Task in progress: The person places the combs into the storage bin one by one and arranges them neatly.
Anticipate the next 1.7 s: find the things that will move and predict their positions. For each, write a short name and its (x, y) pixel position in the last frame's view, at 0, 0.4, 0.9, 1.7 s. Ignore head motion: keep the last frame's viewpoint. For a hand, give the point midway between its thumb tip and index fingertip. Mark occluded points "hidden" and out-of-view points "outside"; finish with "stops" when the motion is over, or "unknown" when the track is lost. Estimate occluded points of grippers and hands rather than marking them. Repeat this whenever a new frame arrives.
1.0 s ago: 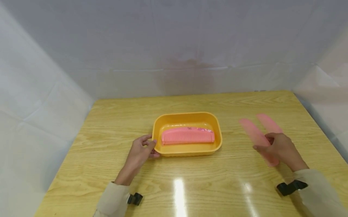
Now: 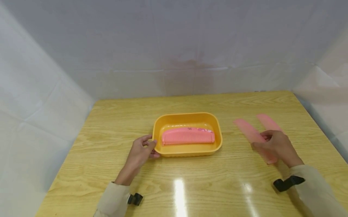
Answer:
pink plastic comb: (256, 139) (253, 134) (243, 123) (214, 117)
right hand: (246, 140) (245, 134) (235, 123) (210, 119)

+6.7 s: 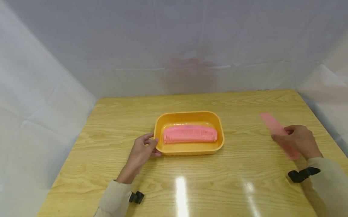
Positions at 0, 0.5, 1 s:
pink plastic comb: (281, 134) (277, 133) (268, 124)
right hand: (270, 133) (266, 132) (258, 124)

